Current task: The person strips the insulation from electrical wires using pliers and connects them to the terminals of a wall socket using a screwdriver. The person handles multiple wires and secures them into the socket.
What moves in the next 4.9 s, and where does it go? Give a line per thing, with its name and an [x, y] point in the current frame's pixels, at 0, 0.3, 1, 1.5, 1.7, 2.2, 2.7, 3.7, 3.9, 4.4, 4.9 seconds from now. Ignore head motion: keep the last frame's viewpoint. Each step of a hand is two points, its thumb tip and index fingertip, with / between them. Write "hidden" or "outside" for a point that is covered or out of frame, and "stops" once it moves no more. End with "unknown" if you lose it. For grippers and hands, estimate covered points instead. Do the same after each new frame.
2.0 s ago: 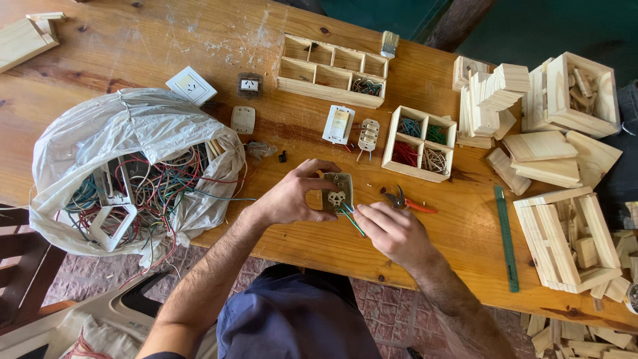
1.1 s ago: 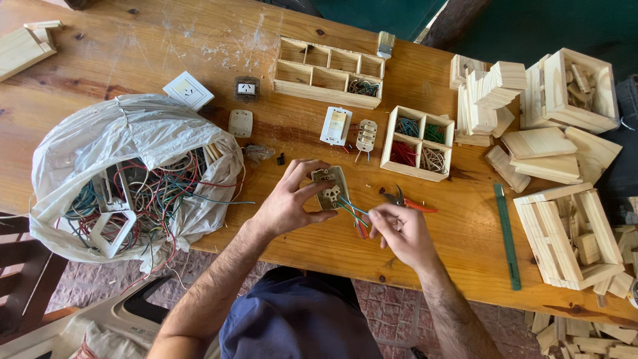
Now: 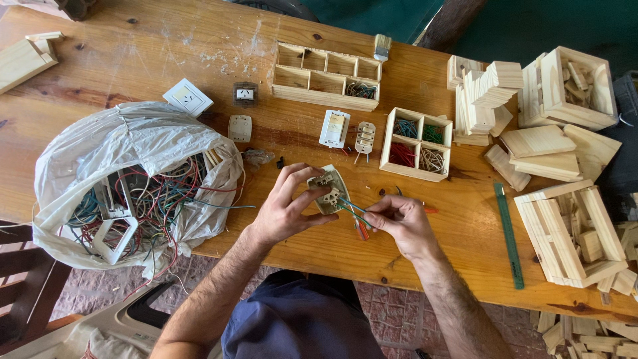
beige wall socket with blue and green wires: [329, 189] [328, 188] [329, 187] [329, 189] [334, 197] [326, 193] [324, 193] [333, 192] [334, 192] [328, 185] [320, 199]
small red-handled screwdriver: [360, 227] [360, 227] [360, 227] [360, 227] [360, 227] [360, 227] [360, 227] [360, 227] [360, 227] [360, 227] [353, 217]
left hand: [338, 209]/[327, 188] [338, 207]/[327, 187] [338, 208]/[327, 189] [341, 207]/[327, 188] [344, 216]/[332, 199] [336, 214]/[322, 196] [336, 210]/[320, 191] [344, 211]/[332, 189] [345, 212]/[333, 191] [336, 204]/[327, 182] [329, 216]/[318, 198]
right hand: [365, 215]/[368, 212] [363, 212]/[364, 209] [355, 205]/[357, 203] [355, 201]/[358, 197] [353, 199]/[357, 193] [352, 206]/[351, 203] [349, 199]/[350, 199] [351, 202]/[350, 207] [350, 201]/[350, 207] [352, 181]/[350, 197] [357, 229]/[363, 221]

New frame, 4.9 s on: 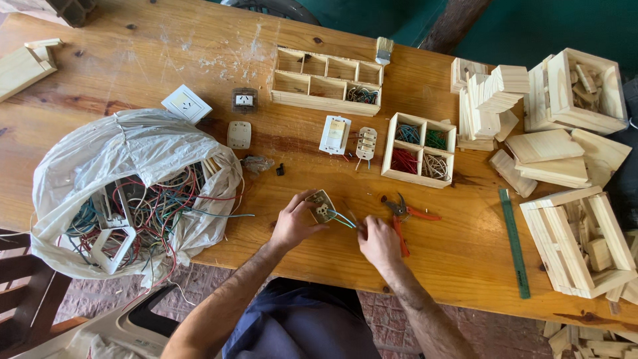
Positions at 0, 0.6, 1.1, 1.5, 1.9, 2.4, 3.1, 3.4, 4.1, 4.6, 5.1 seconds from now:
small red-handled screwdriver: [354, 225] [347, 214] [343, 215] [343, 216] [343, 218] [342, 219] hidden hidden hidden hidden hidden
right hand: [359, 235]/[365, 227] [353, 216]/[360, 216] [348, 219]/[355, 217] [348, 221]/[354, 219] [350, 220]/[354, 220] [352, 220]/[353, 220] [346, 219]/[350, 221] [350, 222]/[345, 208] [353, 214]/[353, 212] [350, 219]/[355, 211] [343, 219]/[352, 213]

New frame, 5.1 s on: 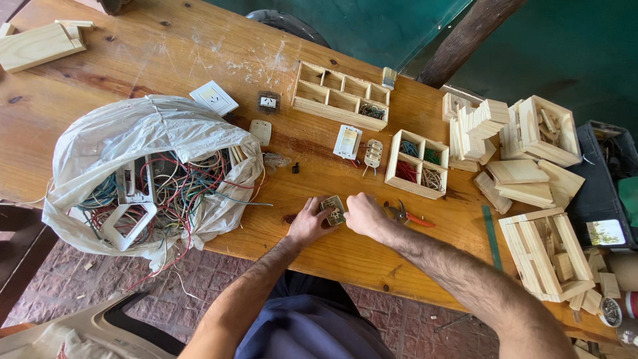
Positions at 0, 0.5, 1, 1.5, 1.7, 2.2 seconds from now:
right hand: [347, 220]/[355, 216] [349, 218]/[345, 210] [348, 221]/[341, 215] stops

